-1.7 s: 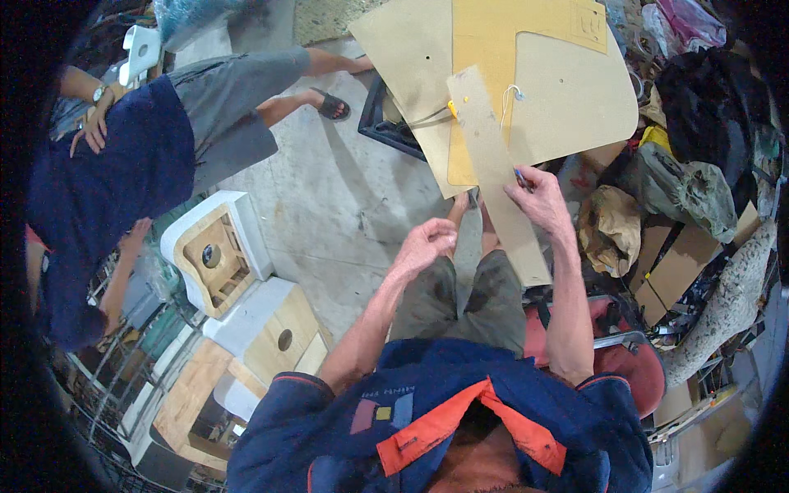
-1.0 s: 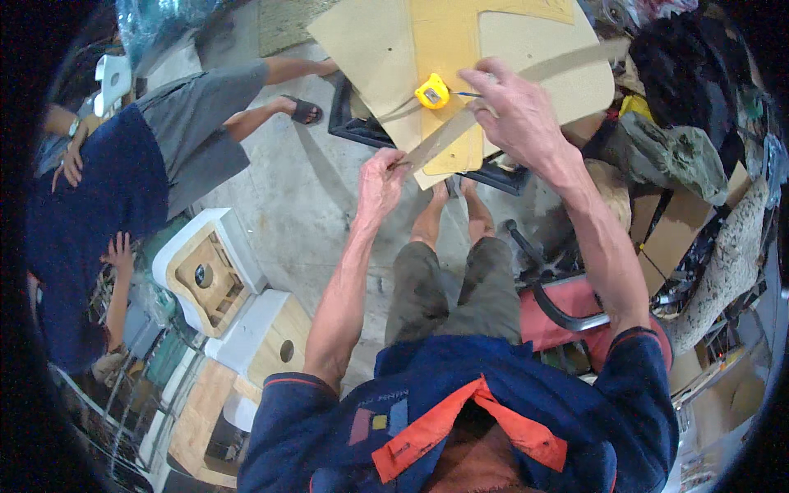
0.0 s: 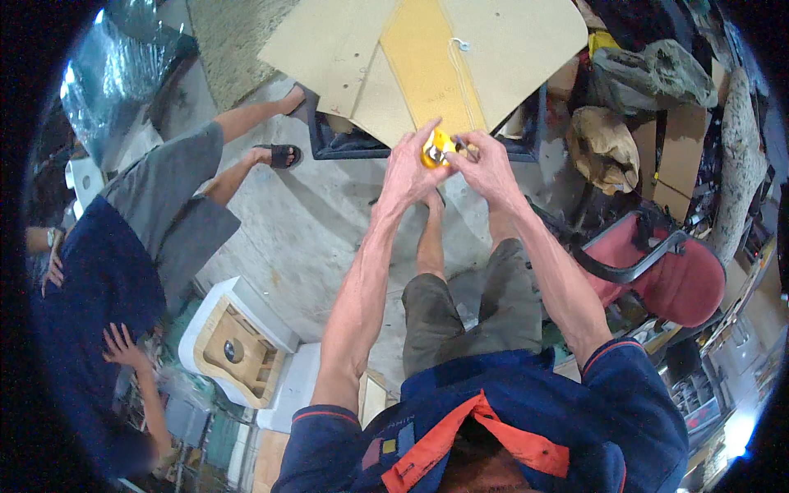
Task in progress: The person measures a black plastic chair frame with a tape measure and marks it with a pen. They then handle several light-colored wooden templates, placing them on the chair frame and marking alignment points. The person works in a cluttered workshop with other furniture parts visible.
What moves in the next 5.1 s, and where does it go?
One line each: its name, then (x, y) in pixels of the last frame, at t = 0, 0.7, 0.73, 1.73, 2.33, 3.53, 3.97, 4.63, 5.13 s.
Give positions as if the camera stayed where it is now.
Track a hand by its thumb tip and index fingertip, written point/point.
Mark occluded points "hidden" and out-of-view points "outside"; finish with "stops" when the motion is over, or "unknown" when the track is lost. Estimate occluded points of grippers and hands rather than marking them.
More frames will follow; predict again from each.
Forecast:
yellow tape measure: (438, 148) (530, 202) (531, 198) (530, 190) (538, 208) (503, 190) (500, 193) stops
blue pen: (464, 148) (545, 177) (548, 172) (550, 168) (567, 138) (553, 123) (561, 140) (542, 132) (532, 133)
left hand: (447, 167)/(434, 123) (551, 206)/(532, 187) (552, 203)/(534, 186) (545, 190)/(532, 170) (540, 212)/(534, 198) (516, 164)/(512, 167) stops
right hand: (448, 156)/(457, 145) (543, 190)/(539, 190) (545, 188)/(541, 189) (544, 176)/(542, 183) (554, 144)/(553, 150) (549, 129)/(538, 131) (561, 148)/(551, 146) (547, 133)/(542, 129) (537, 133)/(533, 129)

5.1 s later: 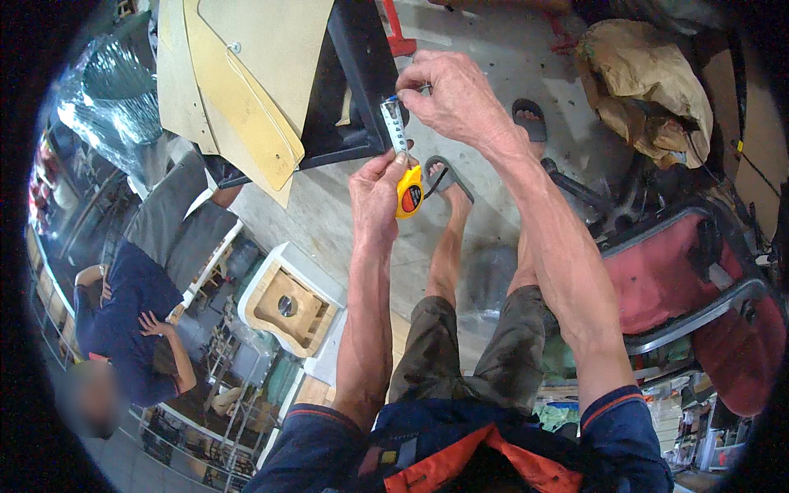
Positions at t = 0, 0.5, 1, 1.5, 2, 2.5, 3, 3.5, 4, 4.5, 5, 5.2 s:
yellow tape measure: (409, 192) (410, 194) (410, 196) (411, 195) (411, 195) (412, 210) (446, 264) (448, 271) (447, 271) (429, 285) (379, 294) (392, 318)
blue pen: (402, 95) (398, 96) (391, 97) (395, 97) (390, 100) (387, 102) (387, 102) (391, 99) (385, 102) (434, 159) (431, 162) (398, 85)
left hand: (403, 155)/(407, 147) (404, 156)/(411, 153) (404, 157)/(411, 153) (406, 156)/(411, 150) (404, 157)/(411, 153) (414, 177)/(420, 173) (451, 237)/(458, 237) (455, 244)/(461, 246) (454, 245)/(459, 247) (433, 253)/(443, 256) (381, 276)/(389, 275) (393, 302)/(400, 303)
right hand: (409, 91)/(408, 86) (403, 94)/(403, 90) (401, 93)/(400, 90) (407, 93)/(407, 89) (402, 98)/(402, 93) (403, 97)/(398, 93) (403, 98)/(401, 96) (406, 99)/(402, 95) (395, 106)/(392, 103) (439, 165)/(441, 163) (422, 168)/(427, 162) (403, 87)/(404, 80)

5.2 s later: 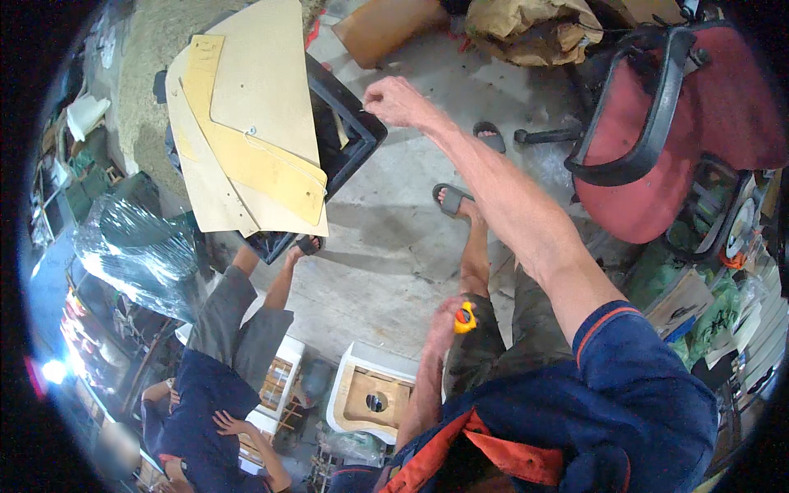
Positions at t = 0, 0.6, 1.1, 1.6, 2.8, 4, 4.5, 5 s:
long narrow template strip with holes: (202, 166) (202, 166) (202, 166) (202, 166) (202, 166) (232, 264) (237, 248) (223, 206)
yellow tape measure: (464, 318) (487, 321) (481, 293) (669, 180) hidden (324, 339) hidden hidden
blue pen: (366, 108) (360, 115) (440, 148) (656, 255) (328, 234) (252, 231) (207, 184) hidden
bundle of large beige and yellow templates: (247, 129) (247, 129) (247, 129) (247, 129) (247, 129) (247, 129) (229, 127) (236, 132)
left hand: (457, 301)/(464, 301) (487, 306)/(491, 307) (476, 280)/(484, 282) (640, 217)/(649, 194) (244, 219)/(234, 222) (260, 265)/(265, 255) (254, 258)/(262, 243) (240, 233)/(245, 216)
right hand: (369, 106)/(369, 105) (368, 113)/(364, 114) (438, 151)/(443, 153) (652, 257)/(650, 253) (330, 239)/(328, 232) (251, 231)/(245, 231) (214, 186)/(202, 183) (201, 209)/(204, 205)

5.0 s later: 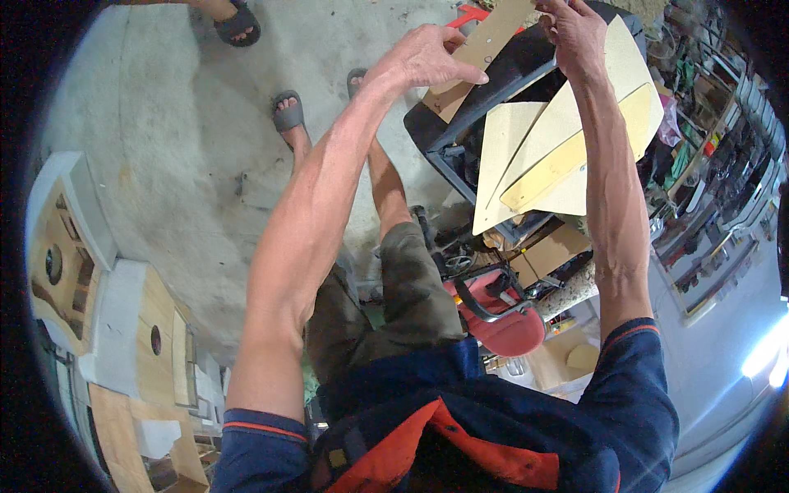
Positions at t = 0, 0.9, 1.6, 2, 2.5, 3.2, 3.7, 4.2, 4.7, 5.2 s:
long narrow template strip with holes: (508, 18) (529, 32) (532, 9) (534, 5) (527, 14) (520, 10) (537, 34) (534, 37) (633, 55) (631, 85)
left hand: (482, 84)/(465, 44) (435, 93)/(440, 80) (425, 92)/(429, 76) (424, 96)/(428, 77) (421, 94)/(426, 74) (417, 90)/(420, 73) (438, 106)/(448, 92) (441, 113)/(443, 102) (513, 159)/(490, 93) (501, 156)/(484, 90)
right hand: outside (538, 7)/(546, 8) outside/(543, 12) outside outside outside/(548, 4) outside/(554, 14) (561, 6)/(554, 8) (668, 55)/(665, 48) (662, 84)/(658, 74)

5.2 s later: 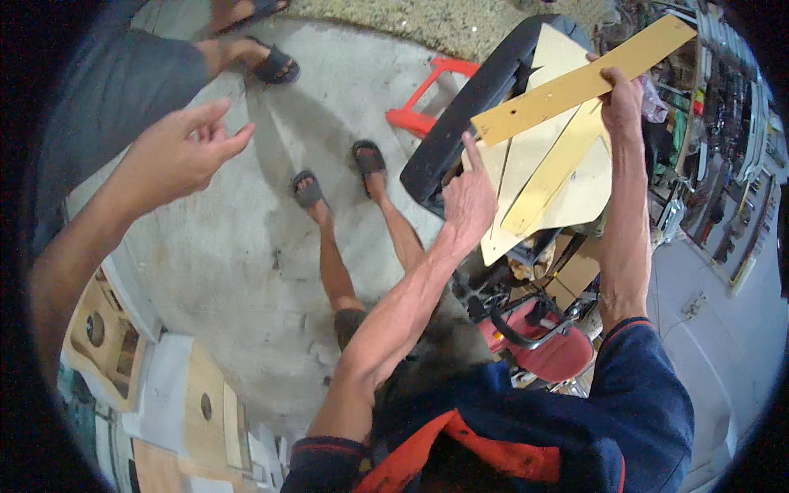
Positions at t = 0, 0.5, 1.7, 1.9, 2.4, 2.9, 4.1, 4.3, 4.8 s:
long narrow template strip with holes: (586, 81) (580, 93) (573, 154) (560, 115) (493, 62) (472, 75) (473, 73) stops
blue pen: hidden hidden (614, 161) (598, 121) hidden hidden hidden hidden hidden
left hand: (487, 188)/(455, 136) (474, 184)/(452, 143) (464, 191)/(469, 164) (422, 178)/(425, 165) (402, 164)/(396, 152) (413, 139)/(412, 132) (414, 143)/(415, 134) (416, 147)/(416, 137) (420, 148)/(419, 131)
right hand: (605, 67)/(599, 60) (602, 75)/(591, 64) (621, 133)/(617, 130) (595, 91)/(591, 92) (518, 28)/(522, 36) (500, 39)/(504, 44) (502, 40)/(512, 47) (497, 42)/(507, 49) (511, 41)/(516, 47)

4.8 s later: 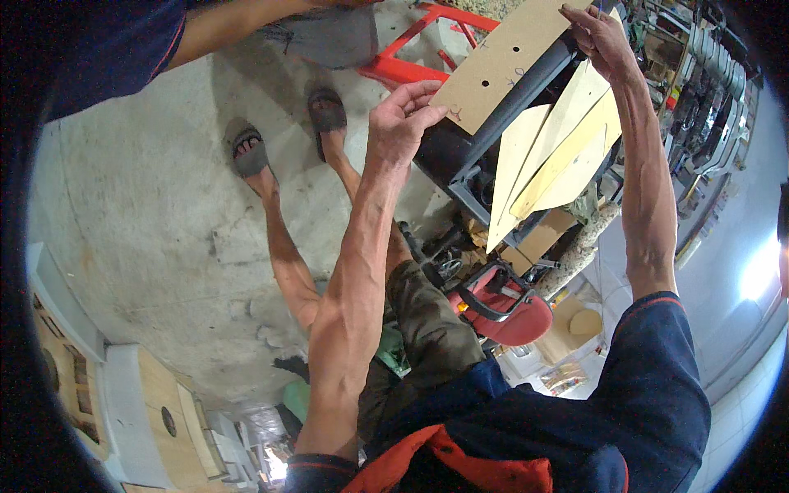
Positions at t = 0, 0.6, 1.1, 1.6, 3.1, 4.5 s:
long narrow template strip with holes: (533, 27) (544, 28) (549, 32) (548, 33) (548, 24) (550, 22)
left hand: (443, 108)/(437, 85) (428, 123)/(448, 132) (383, 120)/(391, 117) (446, 195)/(434, 186) (457, 169)/(447, 129) (449, 108)/(434, 86)

